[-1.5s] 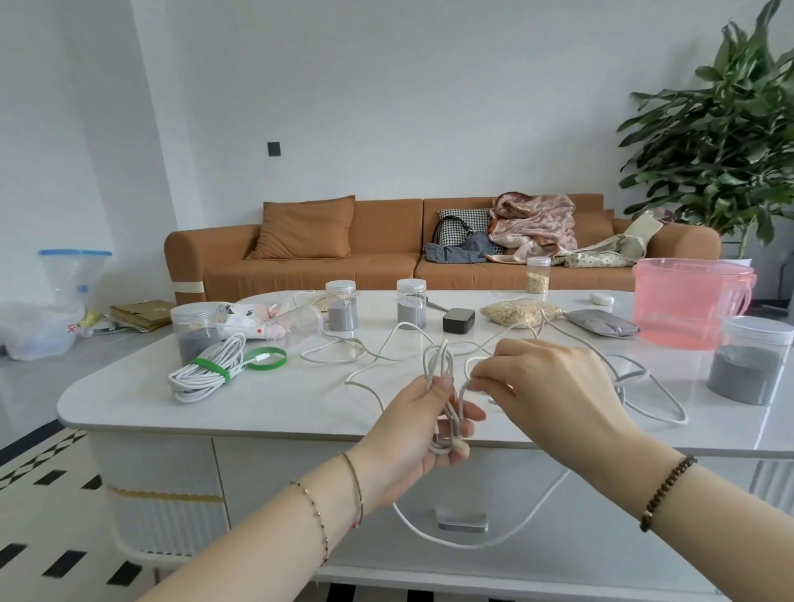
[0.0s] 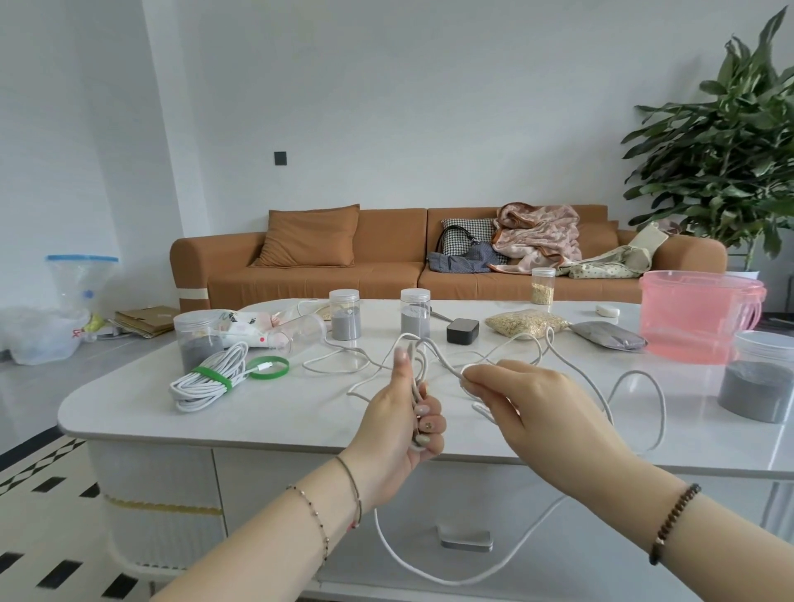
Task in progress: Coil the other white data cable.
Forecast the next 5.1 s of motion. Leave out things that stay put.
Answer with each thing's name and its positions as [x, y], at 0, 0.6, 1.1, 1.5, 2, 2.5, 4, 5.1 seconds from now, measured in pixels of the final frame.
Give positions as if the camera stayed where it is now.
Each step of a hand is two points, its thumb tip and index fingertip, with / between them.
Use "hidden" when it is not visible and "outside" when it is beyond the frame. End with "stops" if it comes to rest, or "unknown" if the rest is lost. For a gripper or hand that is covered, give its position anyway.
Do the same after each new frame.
long white data cable: [417, 387] [425, 369] [435, 373] [391, 370] [389, 369] [409, 395] [462, 408] [485, 424]
left hand: [402, 344]/[421, 391] [435, 361]/[432, 399] [452, 381]/[437, 405] [393, 365]/[402, 378] [374, 335]/[397, 348] [407, 359]/[424, 379] [465, 402]/[470, 432] [481, 405]/[477, 443]
right hand: [477, 382]/[471, 392] [464, 403]/[474, 424] [447, 422]/[453, 435] [458, 415]/[466, 431] [457, 430]/[450, 445] [479, 398]/[493, 410] [515, 349]/[505, 356] [497, 383]/[489, 392]

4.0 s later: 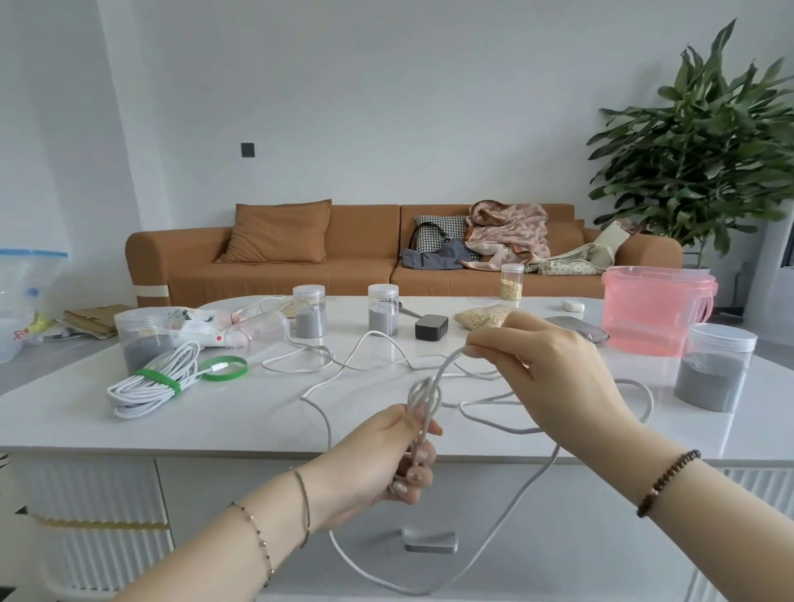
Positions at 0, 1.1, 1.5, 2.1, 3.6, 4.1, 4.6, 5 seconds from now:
long white data cable: [423, 407] [447, 423] [420, 385] [407, 381] [361, 385] [394, 405] [391, 424] [392, 422]
left hand: [426, 401]/[432, 432] [442, 404]/[438, 443] [406, 374]/[421, 404] [415, 384]/[424, 408] [356, 343]/[375, 361] [395, 367]/[420, 392] [397, 384]/[409, 418] [399, 385]/[410, 420]
right hand: [477, 344]/[467, 352] [460, 380]/[453, 389] [464, 358]/[476, 382] [445, 402]/[437, 414] [416, 426]/[404, 432] [428, 437]/[474, 433] [415, 425]/[474, 416] [436, 395]/[456, 413]

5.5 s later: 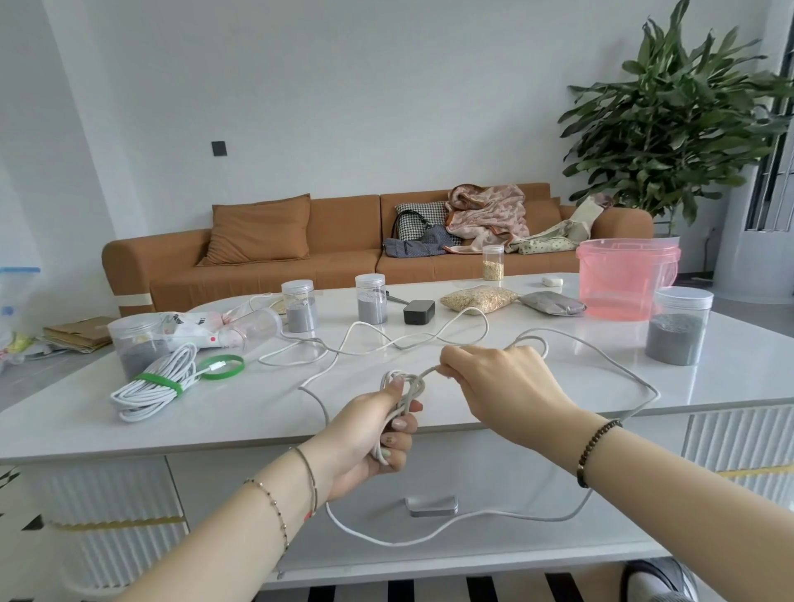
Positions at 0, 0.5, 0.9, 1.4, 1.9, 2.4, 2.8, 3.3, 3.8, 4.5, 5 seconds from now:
long white data cable: [397, 407] [421, 415] [401, 384] [386, 382] [364, 368] [342, 349] [329, 372] [316, 228] [320, 237] [345, 327] [352, 322]
left hand: [403, 374]/[416, 409] [425, 368]/[434, 434] [406, 352]/[416, 386] [398, 357]/[420, 363] [363, 338]/[379, 358] [327, 311]/[346, 338] [330, 337]/[330, 375] [339, 203]/[345, 237] [330, 217]/[335, 242] [346, 308]/[354, 324] [351, 310]/[357, 326]
right hand: [461, 378]/[467, 380] [433, 364]/[465, 379] [441, 350]/[448, 363] [416, 383]/[432, 394] [409, 389]/[430, 398] [429, 385]/[456, 389] [483, 401]/[497, 414] [483, 269]/[479, 278] [501, 88]/[503, 62] [415, 274]/[389, 274] [535, 453]/[508, 433]

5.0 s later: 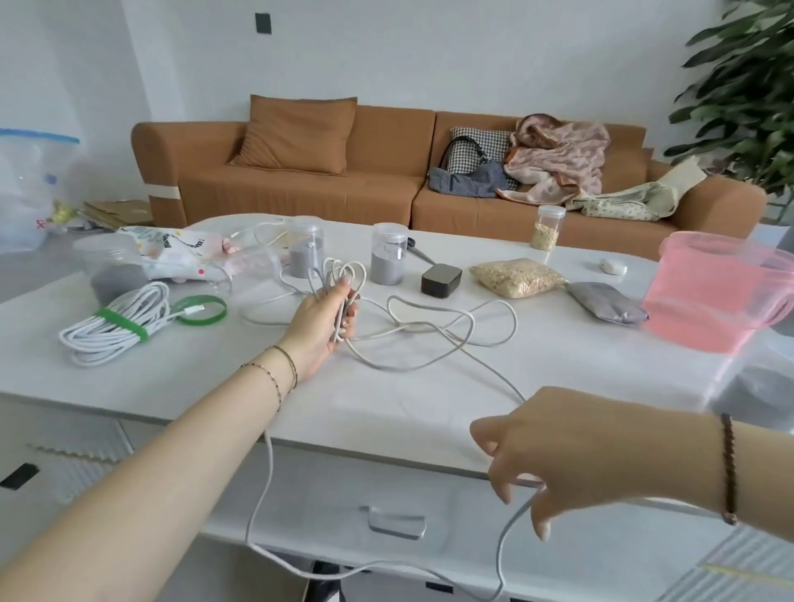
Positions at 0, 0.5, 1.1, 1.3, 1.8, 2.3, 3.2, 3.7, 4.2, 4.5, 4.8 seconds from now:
long white data cable: [342, 302] [343, 278] [371, 255] [393, 260] [439, 254] [414, 231] [418, 243] [444, 268] [464, 253] [450, 246] [480, 275]
left hand: [350, 277]/[353, 299] [349, 253]/[354, 276] [373, 226]/[376, 250] [413, 263]/[409, 274] [460, 251]/[453, 272] [441, 216]/[433, 222] [426, 214]/[423, 231] [470, 262]/[472, 267] [484, 256]/[481, 266] [472, 253]/[471, 256] [481, 297]/[484, 298]
right hand: [528, 533]/[501, 489] [500, 309]/[519, 335] [463, 237]/[462, 253] [459, 259]/[458, 220] [481, 283]/[474, 277] [463, 307]/[478, 293] [463, 282]/[464, 289] [480, 279]/[481, 275] [486, 261]/[500, 266] [495, 253]/[512, 265] [498, 254]/[538, 283]

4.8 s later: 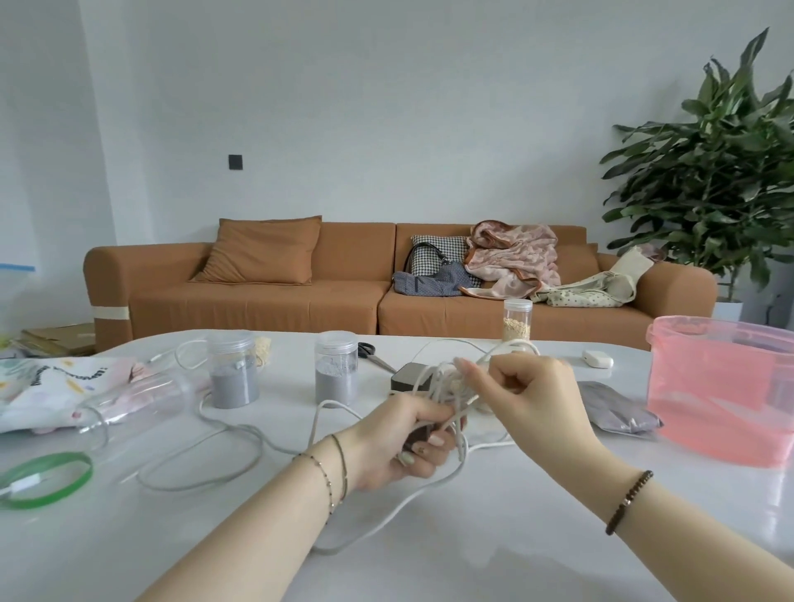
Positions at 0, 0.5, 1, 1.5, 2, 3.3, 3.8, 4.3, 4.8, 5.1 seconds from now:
long white data cable: [443, 392] [442, 383] [389, 358] [445, 373] [437, 376] [364, 365] [410, 381] [412, 390] [433, 375] [409, 371]
left hand: [449, 420]/[453, 424] [454, 407]/[447, 421] [414, 332]/[409, 358] [466, 352]/[462, 404] [473, 379]/[464, 399] [351, 326]/[370, 345] [425, 344]/[423, 376] [428, 350]/[433, 379] [464, 379]/[449, 413] [431, 383]/[420, 386]
right hand: [461, 364]/[521, 398] [505, 377]/[522, 414] [496, 333]/[496, 351] [478, 352]/[498, 379] [474, 374]/[465, 379] [420, 444]/[424, 463] [450, 407]/[477, 419] [452, 390]/[452, 397] [449, 401]/[503, 404] [457, 391]/[500, 401]

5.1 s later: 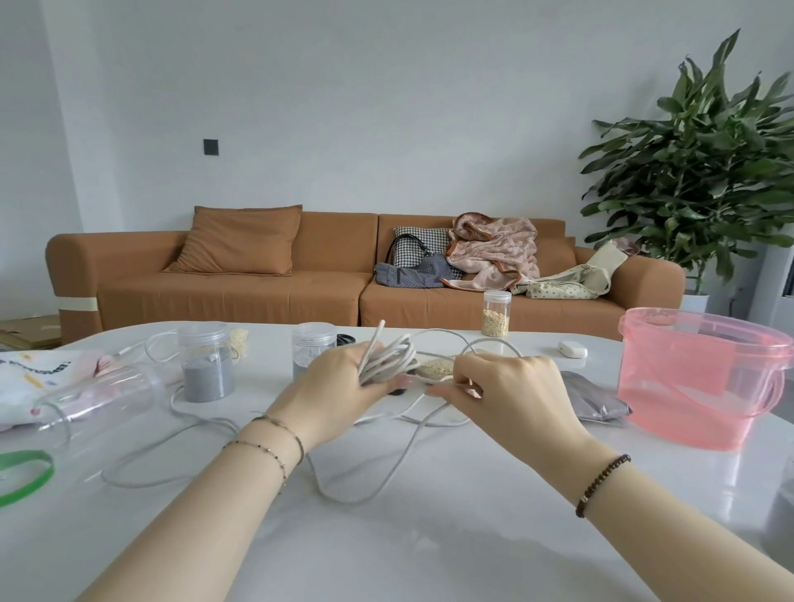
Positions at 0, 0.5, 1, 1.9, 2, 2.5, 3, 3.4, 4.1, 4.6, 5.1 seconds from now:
long white data cable: [387, 362] [354, 350] [397, 349] [382, 337] [383, 338] [399, 358] [391, 358] [371, 359] [370, 364] [310, 341] [335, 344]
left hand: [409, 374]/[398, 377] [373, 354]/[347, 383] [430, 333]/[406, 396] [411, 346]/[417, 361] [409, 342]/[418, 358] [439, 358]/[420, 382] [443, 353]/[410, 386] [378, 320]/[391, 358] [394, 340]/[382, 366] [297, 292]/[321, 314] [365, 317]/[363, 336]
right hand: [435, 382]/[477, 391] [446, 356]/[448, 363] [444, 361]/[451, 378] [437, 370]/[439, 376] [438, 373]/[446, 367] [452, 350]/[453, 361] [423, 378]/[434, 388] [422, 382]/[417, 394] [405, 397]/[409, 412] [418, 392]/[421, 406] [431, 388]/[431, 398]

